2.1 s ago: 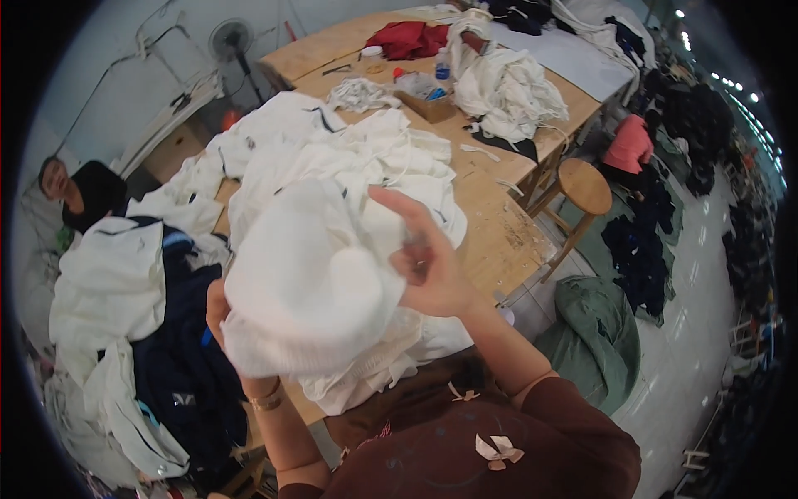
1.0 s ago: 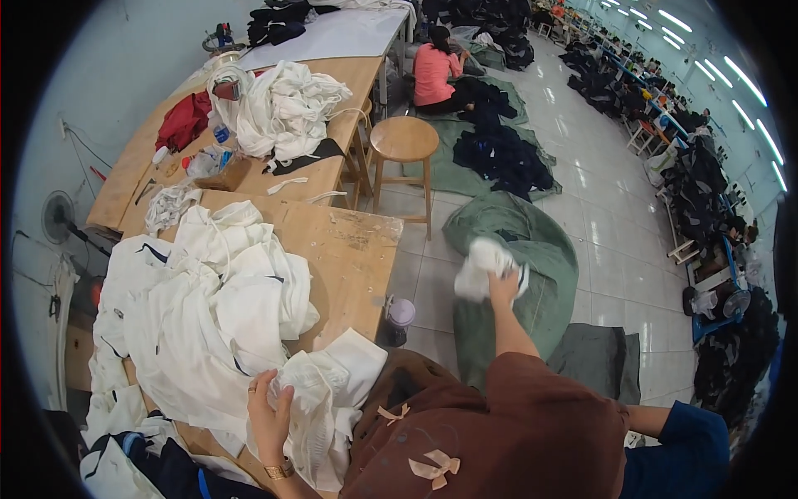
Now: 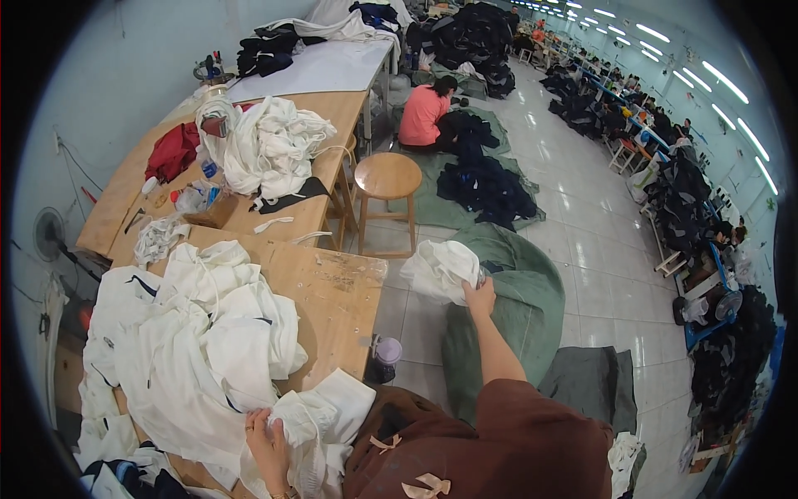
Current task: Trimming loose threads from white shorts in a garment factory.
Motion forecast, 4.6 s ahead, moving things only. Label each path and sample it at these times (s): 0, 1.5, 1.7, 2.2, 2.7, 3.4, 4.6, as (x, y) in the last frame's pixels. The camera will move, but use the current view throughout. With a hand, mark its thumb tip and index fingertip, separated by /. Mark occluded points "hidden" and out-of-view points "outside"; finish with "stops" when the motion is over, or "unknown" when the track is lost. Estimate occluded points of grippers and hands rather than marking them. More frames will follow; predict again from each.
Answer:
white shorts: (440, 269) (467, 387) (468, 395) (470, 399) (519, 214) (468, 148) (468, 148)
white shorts: (312, 439) (312, 439) (312, 439) (312, 439) (312, 439) (312, 439) (295, 444)
small thread snips: (480, 278) hidden hidden hidden (562, 171) (426, 258) (283, 390)
left hand: (277, 424)/(268, 415) (276, 424)/(267, 415) (276, 424)/(266, 416) (276, 424)/(267, 415) (274, 425)/(267, 416) (250, 469)/(235, 458) (254, 448)/(244, 444)
right hand: (464, 284)/(481, 283) (482, 385)/(488, 392) (485, 391)/(487, 396) (492, 381)/(488, 376) (542, 168)/(556, 165) (407, 259)/(405, 254) (280, 408)/(282, 394)

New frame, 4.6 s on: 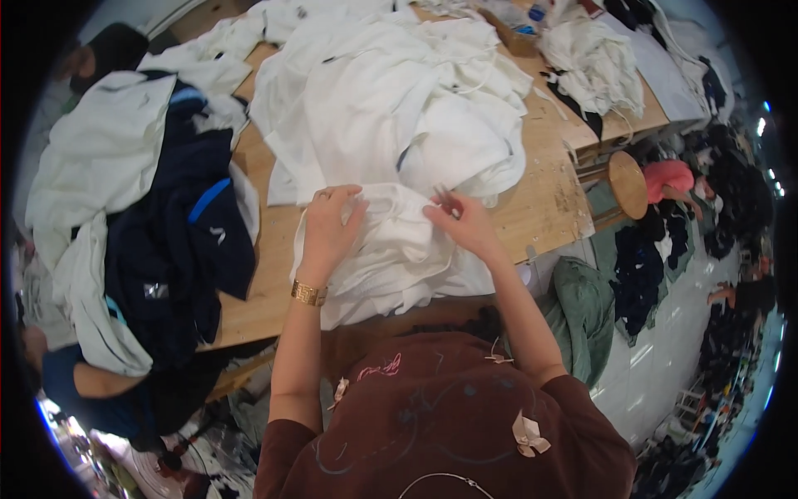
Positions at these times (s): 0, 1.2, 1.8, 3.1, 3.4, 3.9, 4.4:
white shorts: (387, 243) (375, 246) stops
small thread snips: (446, 202) (445, 220) (439, 219) (441, 218) hidden hidden hidden
left hand: (361, 207)/(356, 193) (339, 193)/(332, 206) (335, 197)/(330, 209) (332, 203)/(322, 197) (329, 202)/(323, 196) (338, 220)/(331, 209) (341, 226)/(334, 209)
right hand: (429, 210)/(436, 202) (440, 226)/(446, 225) (438, 227)/(445, 227) (440, 227)/(446, 227) (458, 220)/(460, 226) (453, 223)/(456, 223) unknown

